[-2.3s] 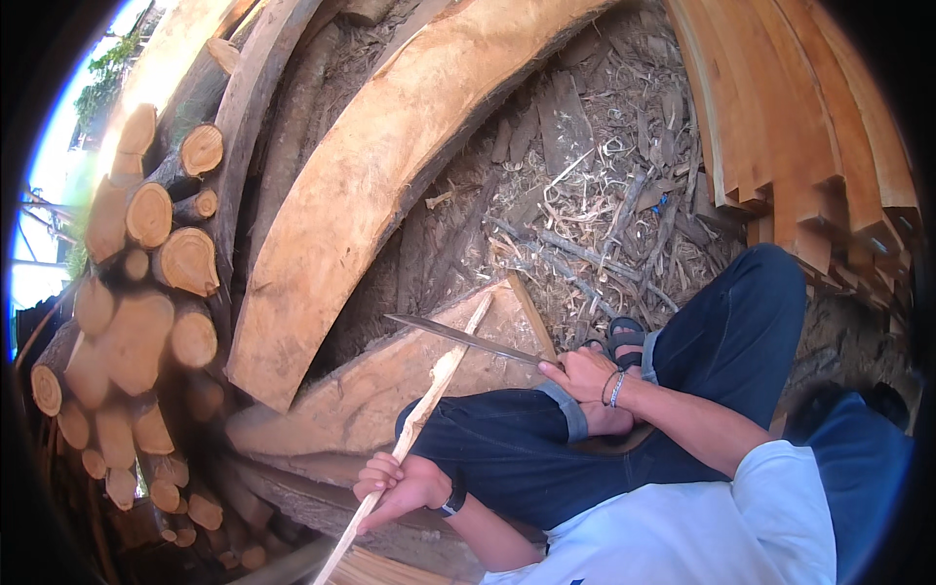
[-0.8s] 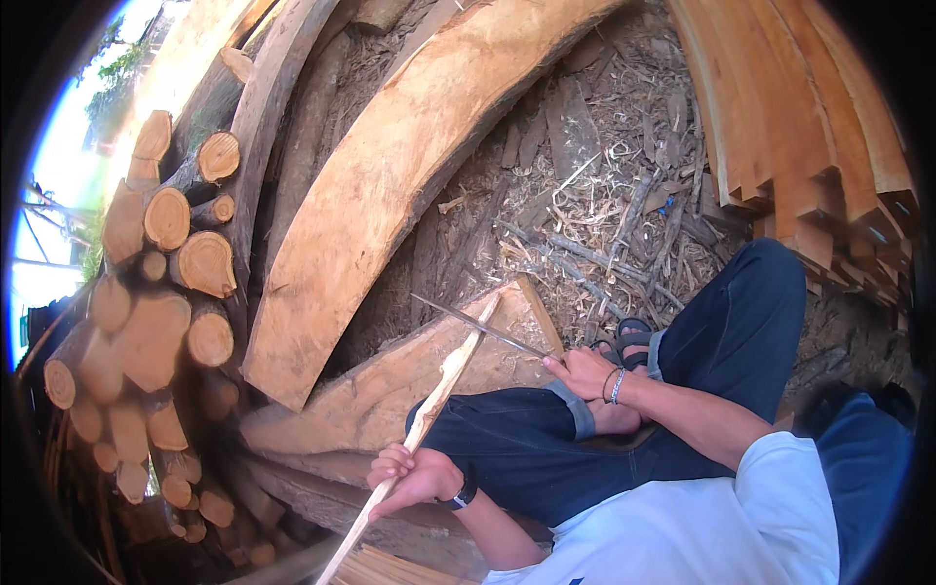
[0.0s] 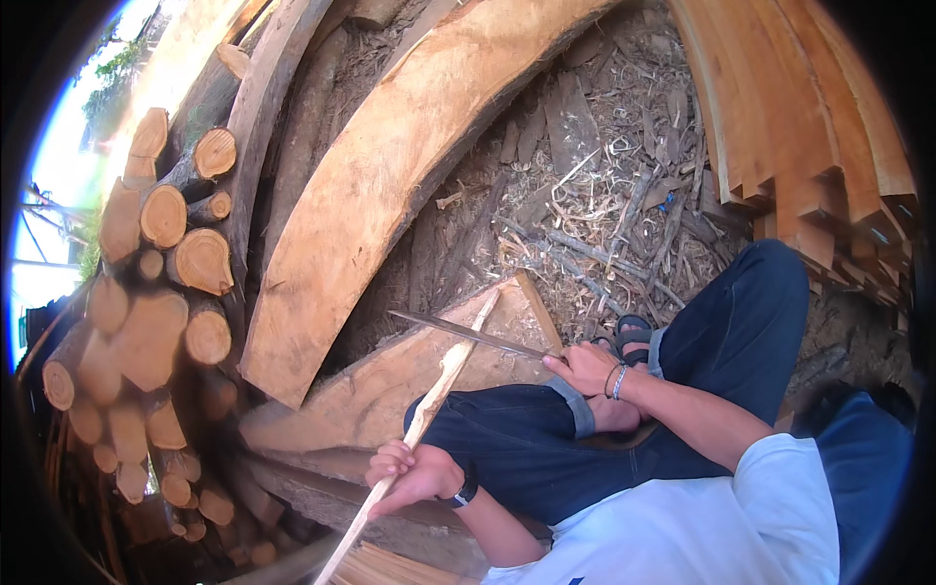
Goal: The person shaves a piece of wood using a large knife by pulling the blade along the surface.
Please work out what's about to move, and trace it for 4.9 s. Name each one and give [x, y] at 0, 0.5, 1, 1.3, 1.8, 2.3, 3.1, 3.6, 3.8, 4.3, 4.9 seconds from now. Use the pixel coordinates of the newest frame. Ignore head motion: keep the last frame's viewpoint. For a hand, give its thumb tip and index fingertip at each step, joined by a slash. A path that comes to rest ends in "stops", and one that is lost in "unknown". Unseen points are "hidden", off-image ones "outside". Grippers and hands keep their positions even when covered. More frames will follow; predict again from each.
large knife: [488, 339] [478, 340] [467, 357] [473, 349] [472, 354] [475, 349] [473, 350] [484, 336] [468, 356] [488, 333] [489, 332]
left hand: [366, 519]/[394, 475] [361, 516]/[391, 473] [361, 520]/[389, 476] [368, 522]/[397, 476] [372, 520]/[400, 473] [370, 518]/[399, 471] [373, 515]/[403, 466] [371, 512]/[401, 464] [368, 514]/[399, 466] [379, 513]/[411, 459] [373, 513]/[405, 460]
right hand: [545, 357]/[576, 372] [537, 364]/[567, 380] [527, 384]/[556, 393] [532, 375]/[562, 389] [535, 377]/[566, 391] [532, 380]/[565, 396] [537, 372]/[567, 387] [539, 364]/[573, 383] [534, 379]/[568, 397] [540, 364]/[571, 379] [541, 362]/[571, 379]

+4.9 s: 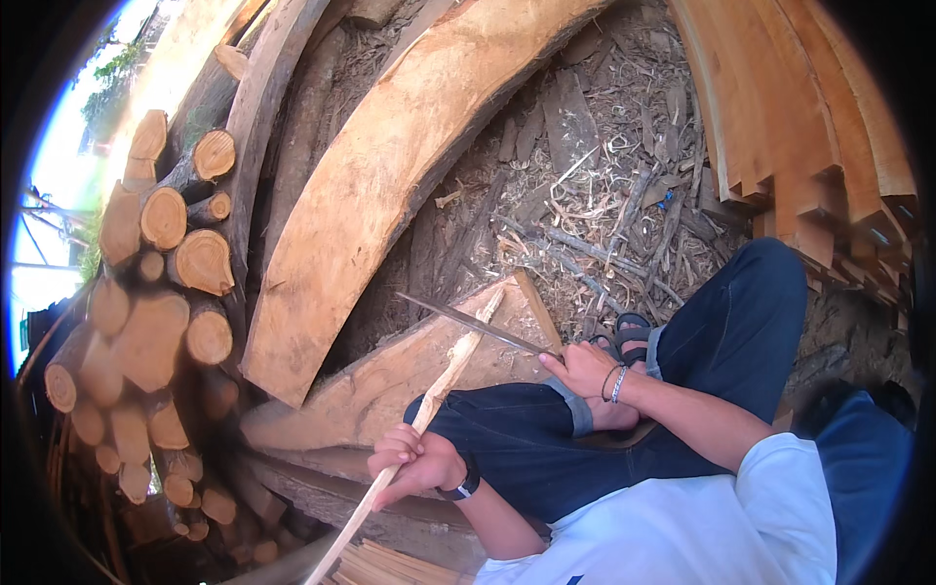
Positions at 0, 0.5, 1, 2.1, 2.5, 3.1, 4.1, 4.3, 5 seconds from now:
long pale wooden stick: [417, 427] [416, 426] [414, 427] [400, 432] [315, 405] [272, 312] [273, 315] [278, 322] [275, 315]
large knife: [488, 329] [490, 326] [496, 318] [500, 324] [502, 303] [517, 300] [519, 297] [500, 269] [522, 295]
left hand: [373, 508]/[404, 457] [371, 510]/[401, 462] [366, 506]/[400, 461] [367, 501]/[394, 454] [310, 422]/[353, 384] [293, 316]/[348, 300] [297, 326]/[352, 307] stops
right hand: [540, 359]/[570, 376] [542, 356]/[573, 373] [548, 346]/[576, 365] [558, 349]/[582, 363] [555, 338]/[576, 354] [564, 328]/[583, 358] stops

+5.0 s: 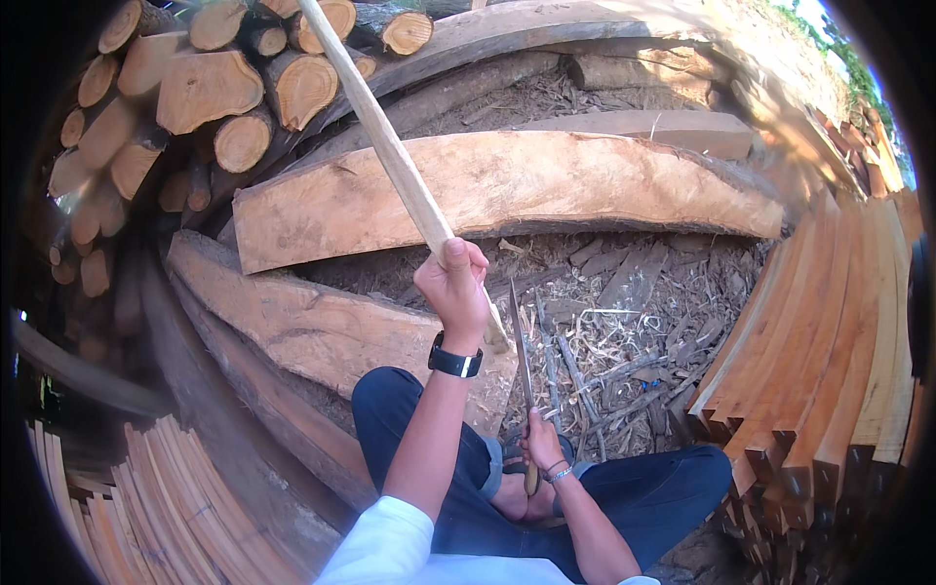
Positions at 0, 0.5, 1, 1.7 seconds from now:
long pale wooden stick: [420, 202] [387, 223] [388, 228] [384, 232]
large knife: [524, 363] [523, 345] stops
left hand: [443, 239]/[477, 266] [411, 232]/[450, 257] [414, 241]/[454, 262] [411, 251]/[452, 270]

